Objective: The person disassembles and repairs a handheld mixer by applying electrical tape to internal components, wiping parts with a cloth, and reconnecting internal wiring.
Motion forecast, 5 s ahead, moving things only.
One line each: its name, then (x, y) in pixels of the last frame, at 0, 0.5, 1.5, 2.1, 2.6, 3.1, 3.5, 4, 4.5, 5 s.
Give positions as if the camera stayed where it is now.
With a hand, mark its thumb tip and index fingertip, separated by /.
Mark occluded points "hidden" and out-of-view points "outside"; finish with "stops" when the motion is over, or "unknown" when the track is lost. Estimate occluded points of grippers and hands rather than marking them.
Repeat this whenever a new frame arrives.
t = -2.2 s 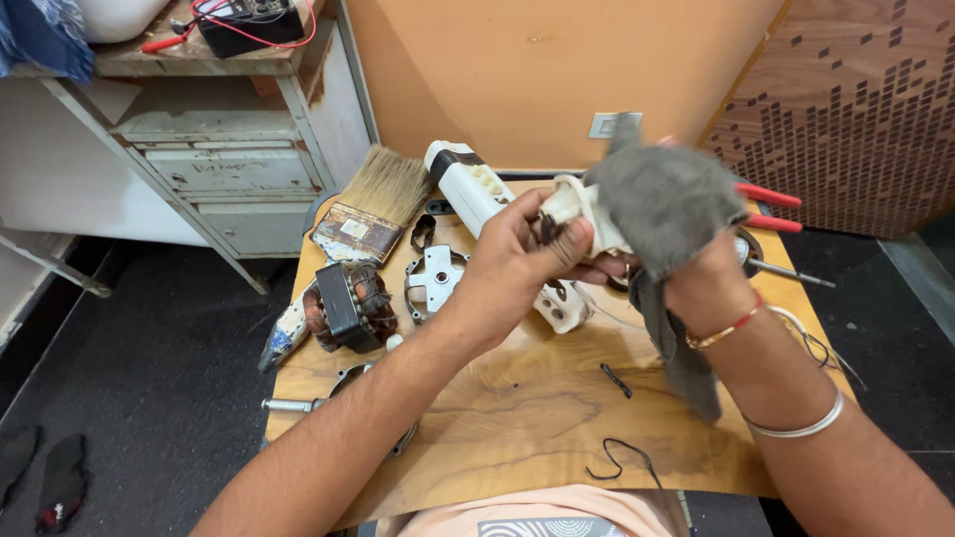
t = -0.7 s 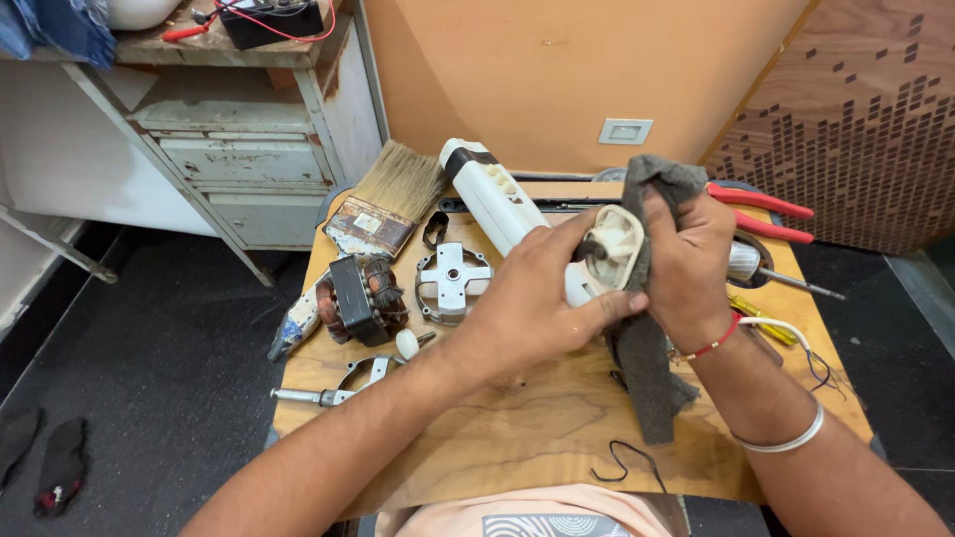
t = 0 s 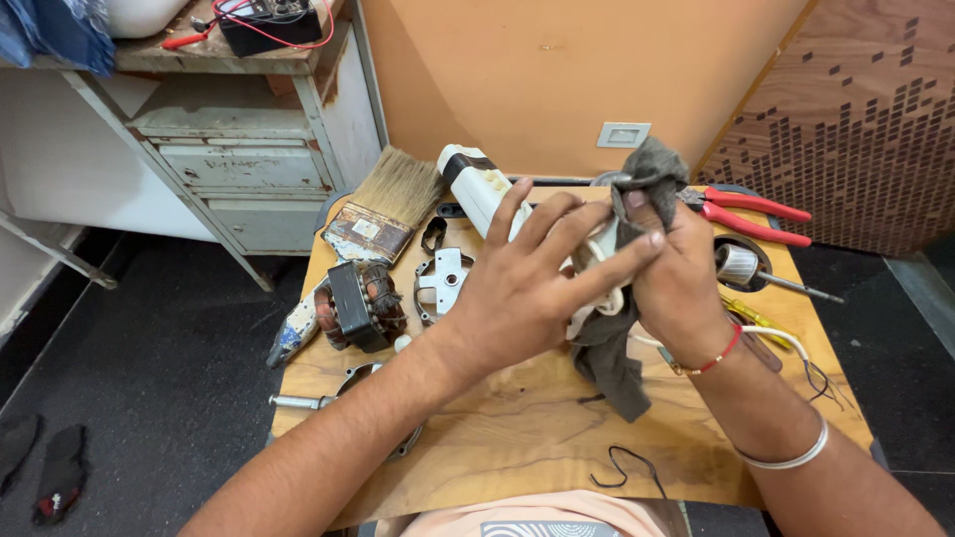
grey cloth: (630, 246) (662, 203) (623, 237) (610, 261) (615, 282) (616, 205) (604, 196) (643, 264) (776, 294) (651, 248)
white plastic hinge bracket with metal link: (597, 265) (624, 275) (565, 234) (567, 238) (590, 286) (579, 292) (594, 290) (569, 257) (610, 260) (605, 256)
left hand: (581, 275)/(653, 236) (628, 336)/(606, 239) (593, 260)/(562, 161) (573, 269)/(544, 159) (593, 311)/(599, 182) (583, 307)/(608, 179) (606, 325)/(617, 215) (589, 285)/(545, 159) (608, 303)/(602, 143) (614, 286)/(669, 138)
right hand: (636, 193)/(613, 210) (669, 185)/(650, 191) (602, 245)/(598, 193) (645, 163)/(609, 176) (625, 196)/(606, 208) (587, 235)/(583, 233) (598, 197)/(604, 195) (667, 283)/(652, 258) (743, 345)/(740, 303) (632, 271)/(611, 252)

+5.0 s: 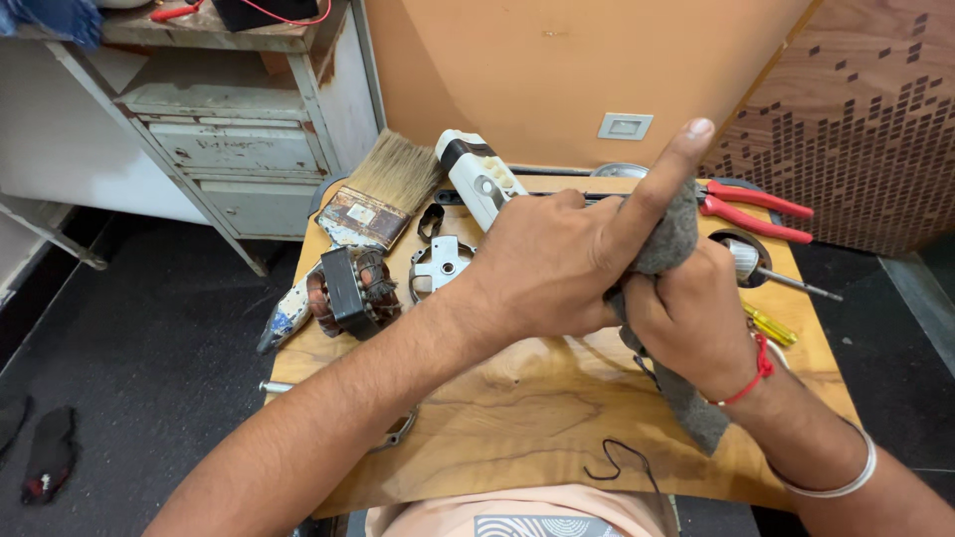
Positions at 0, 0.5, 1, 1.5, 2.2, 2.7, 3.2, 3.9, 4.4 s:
grey cloth: (667, 246) (638, 324) (920, 432) (819, 136) (785, 230) stops
white plastic hinge bracket with metal link: (610, 251) (605, 247) (600, 242) (586, 260) (653, 245) (593, 214) (702, 293) (616, 246) (661, 287)
white cable with coloured wire ends: (653, 343) (653, 343) (653, 343) (653, 343) (731, 324) (812, 282) (860, 217) (686, 180) (726, 237)
left hand: (619, 282)/(685, 130) (621, 298)/(693, 112) (593, 274)/(610, 97) (588, 296)/(603, 126) (666, 265)/(636, 160) (570, 175)/(590, 243) (663, 281)/(677, 274) (587, 217)/(601, 249) (637, 263)/(643, 292)
right hand: (638, 267)/(616, 247) (641, 286)/(609, 241) (830, 197)/(834, 140) (782, 159)/(797, 129) (792, 392)/(808, 334) (920, 324)/(928, 291) (848, 213)/(824, 207) (705, 256)/(691, 211) (827, 83)/(749, 178)

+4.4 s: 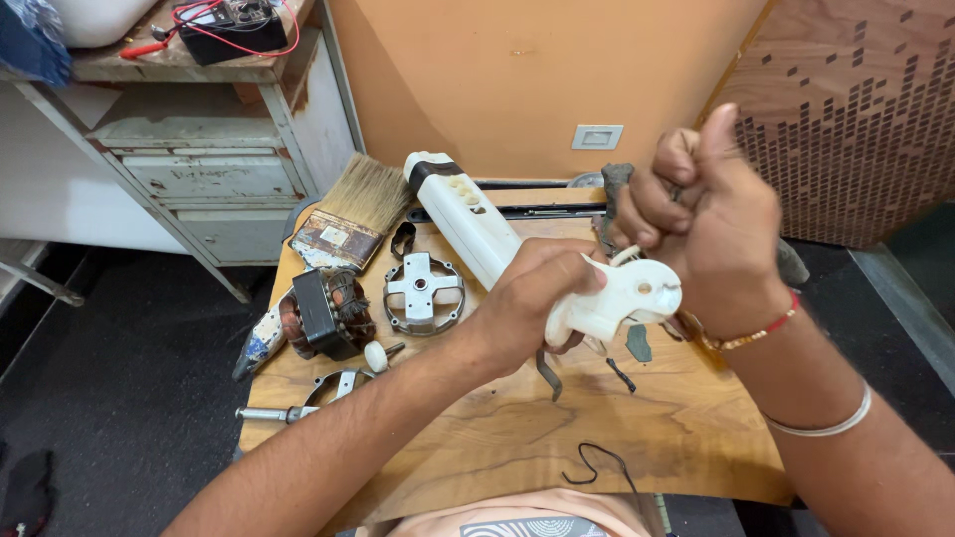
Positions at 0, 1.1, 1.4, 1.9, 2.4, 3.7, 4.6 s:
white plastic hinge bracket with metal link: (615, 297) (490, 189) (473, 185) (462, 206) (467, 220) (477, 224) (494, 240)
white cable with coloured wire ends: (625, 255) (474, 243) (561, 323) (537, 288) (486, 230) (488, 245) (494, 257)
left hand: (590, 276)/(600, 302) (484, 200)/(459, 212) (456, 190)/(451, 210) (454, 207)/(448, 220) (436, 204)/(450, 237) (473, 236)/(459, 241) (473, 240)/(475, 255)
right hand: (746, 103)/(687, 192) (526, 232)/(566, 218) (577, 221)/(549, 211) (577, 206)/(576, 198) (543, 232)/(531, 228) (560, 252)/(550, 233) (548, 248)/(564, 236)

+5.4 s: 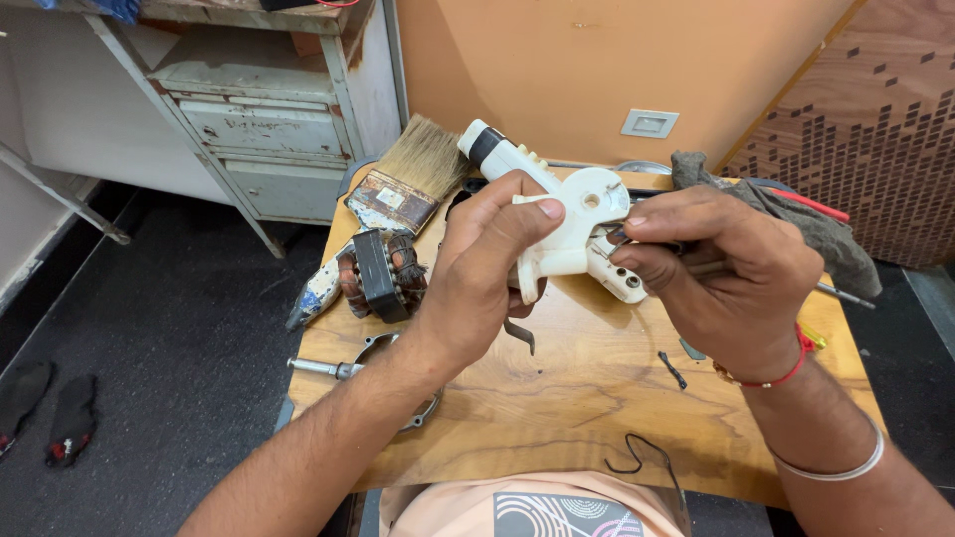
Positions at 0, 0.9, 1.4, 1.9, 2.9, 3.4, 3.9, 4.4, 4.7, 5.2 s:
white plastic hinge bracket with metal link: (571, 219) (572, 211) (587, 219) (598, 222) (625, 245) (658, 269) (657, 292) (656, 311) (655, 328) (651, 317)
white cable with coloured wire ends: (622, 237) (615, 245) (632, 282) (626, 258) (668, 280) (685, 170) (874, 216) (824, 214) (810, 257) (740, 291)
long white appliance body with black tape: (512, 164) (512, 164) (512, 164) (512, 164) (512, 164) (512, 164) (512, 164) (512, 164) (512, 164) (544, 197)
left hand: (545, 206)/(549, 237) (574, 220)/(543, 204) (573, 184)/(557, 202) (617, 222)/(580, 193) (648, 265)/(584, 222) (690, 228)/(632, 235) (833, 312)/(761, 179) (659, 350)/(664, 269) (622, 377)/(626, 307) (560, 312)/(593, 261)
right hand: (620, 245)/(639, 220) (626, 249)/(615, 232) (616, 250)/(647, 212) (633, 271)/(641, 246) (653, 306)/(674, 292) (673, 302)/(730, 240) (753, 281)/(763, 227) (900, 187)/(889, 194) (904, 214)/(889, 226) (722, 273)/(747, 301)

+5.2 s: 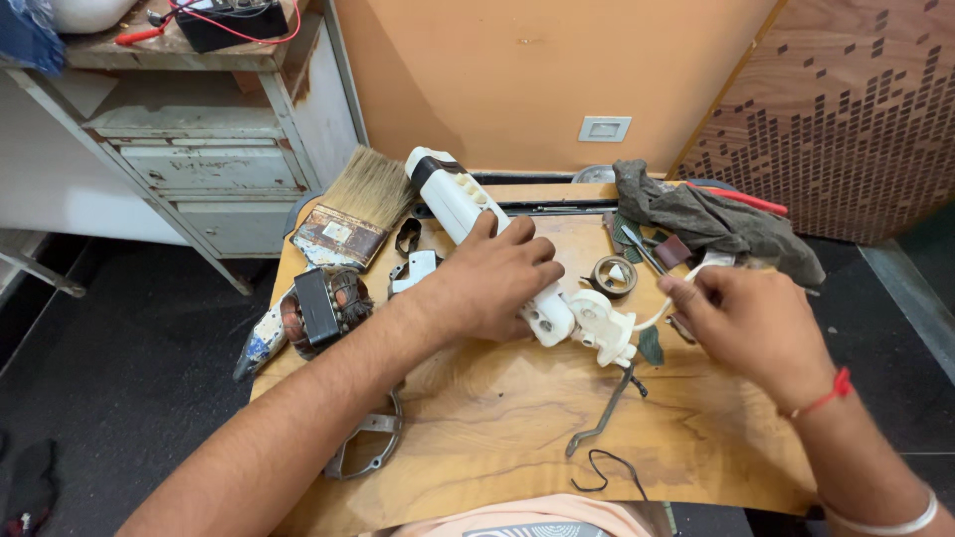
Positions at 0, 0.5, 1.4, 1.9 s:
white plastic hinge bracket with metal link: (604, 327) (593, 323) (619, 299) (615, 291)
left hand: (517, 330)/(544, 277) (506, 319)/(549, 275) (544, 317)/(577, 247) (550, 318)/(578, 248)
right hand: (667, 277)/(696, 301) (601, 370)/(606, 304) (630, 329)/(633, 280) (628, 314)/(628, 271)

